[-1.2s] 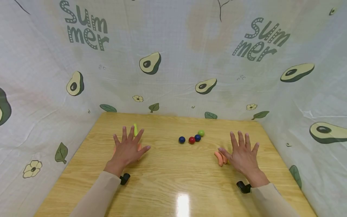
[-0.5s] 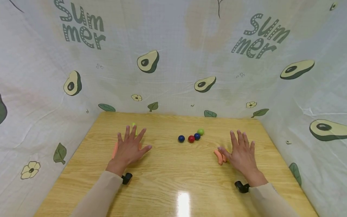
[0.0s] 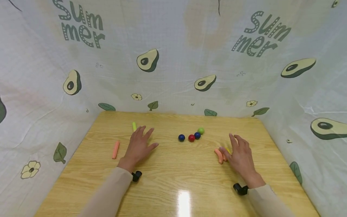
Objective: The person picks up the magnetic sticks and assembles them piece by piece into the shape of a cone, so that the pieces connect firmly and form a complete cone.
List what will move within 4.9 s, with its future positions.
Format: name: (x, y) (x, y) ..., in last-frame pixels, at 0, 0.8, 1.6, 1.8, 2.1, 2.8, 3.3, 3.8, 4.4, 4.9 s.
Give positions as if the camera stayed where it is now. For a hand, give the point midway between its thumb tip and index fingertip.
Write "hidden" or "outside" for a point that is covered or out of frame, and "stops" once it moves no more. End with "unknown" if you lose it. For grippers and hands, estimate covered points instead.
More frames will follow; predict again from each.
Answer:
blue magnetic ball: (181, 138) (181, 138) (181, 138) (182, 138) (180, 139) (175, 145) (174, 148) (174, 150) stops
curved pink magnetic stick: (220, 156) (220, 156) (220, 156) (220, 154) (219, 154) (214, 155) (212, 155) (209, 156) (200, 153) (197, 152)
left hand: (155, 137) (175, 135) (185, 136) (186, 138) (183, 139) (177, 146) (176, 149) (176, 151) stops
right hand: (228, 143) (225, 151) (224, 158) (223, 159) (223, 159) (218, 160) (215, 159) (211, 159) (200, 155) (198, 154)

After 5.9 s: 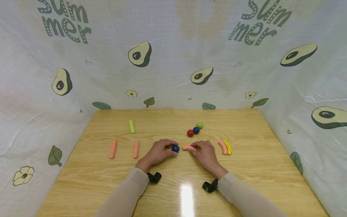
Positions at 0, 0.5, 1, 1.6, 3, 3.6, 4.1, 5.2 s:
blue magnetic ball: (175, 149) (176, 149) (176, 149) (176, 148) (181, 151) (182, 155) (181, 157) (180, 157)
curved pink magnetic stick: (190, 148) (189, 148) (187, 147) (186, 152) (179, 160) (174, 159) stops
left hand: (178, 150) (177, 150) (178, 151) (179, 149) (177, 166) (174, 161) (182, 160) (182, 159)
right hand: (191, 150) (189, 150) (188, 150) (188, 153) (182, 150) (184, 158) (182, 161) (225, 147)

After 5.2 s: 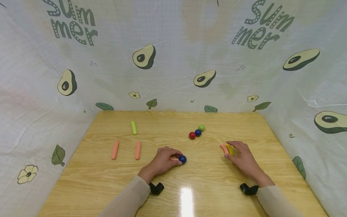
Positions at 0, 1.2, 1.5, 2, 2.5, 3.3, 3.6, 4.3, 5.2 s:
curved pink magnetic stick: (225, 149) (218, 147) (217, 148) (213, 148) (210, 147) (194, 155) stops
left hand: (184, 161) (184, 161) (184, 161) (184, 161) (184, 161) (185, 161) (185, 162) (185, 164) (176, 162)
right hand: (228, 150) (218, 150) (216, 151) (212, 151) (208, 151) (192, 159) stops

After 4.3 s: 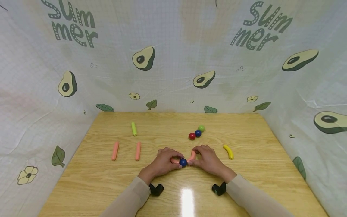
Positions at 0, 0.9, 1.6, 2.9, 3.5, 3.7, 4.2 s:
blue magnetic ball: (183, 162) (183, 163) (193, 164) (199, 165) stops
curved pink magnetic stick: (175, 160) (173, 161) (183, 165) (188, 166) stops
curved pink magnetic stick: (192, 157) (192, 156) (197, 155) (202, 154) stops
left hand: (185, 165) (176, 162) (185, 168) (187, 166) stops
right hand: (190, 160) (191, 158) (196, 155) (202, 155) stops

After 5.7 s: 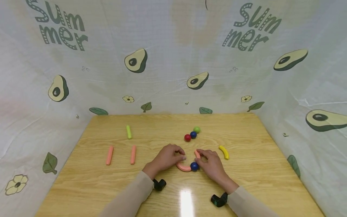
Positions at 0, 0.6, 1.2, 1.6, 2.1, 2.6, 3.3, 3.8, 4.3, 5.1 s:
red magnetic ball: (188, 138) (187, 138) (188, 138) (188, 138) (184, 140) (185, 145) (189, 148) stops
left hand: (187, 158) (188, 138) (189, 139) (190, 140) (187, 142) (187, 147) (192, 151) (192, 151) (192, 150) (187, 151)

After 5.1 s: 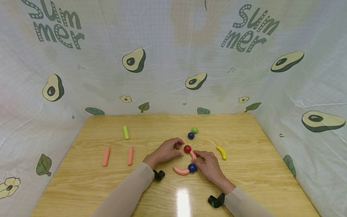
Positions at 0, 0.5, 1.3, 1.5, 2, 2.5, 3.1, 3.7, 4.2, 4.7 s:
blue magnetic ball: (192, 168) (192, 168) (190, 170) (188, 170) (183, 168) (181, 168) (178, 166) (177, 164) stops
curved pink magnetic stick: (181, 172) (181, 172) (180, 168) (178, 168) (174, 165) (173, 165) (172, 164) (170, 162) stops
curved pink magnetic stick: (194, 157) (194, 157) (196, 160) (195, 164) (193, 166) (192, 167) (190, 167) (188, 167) stops
red magnetic ball: (187, 149) (187, 149) (193, 151) (194, 153) (196, 154) (195, 156) (195, 156) stops
left hand: (185, 151) (185, 167) (181, 171) (180, 170) (177, 168) (183, 169) (182, 170) (180, 168) (179, 167) (177, 166)
right hand: (194, 157) (194, 157) (195, 155) (196, 155) (197, 154) (197, 156) (196, 157) (196, 158) (195, 159) (216, 145)

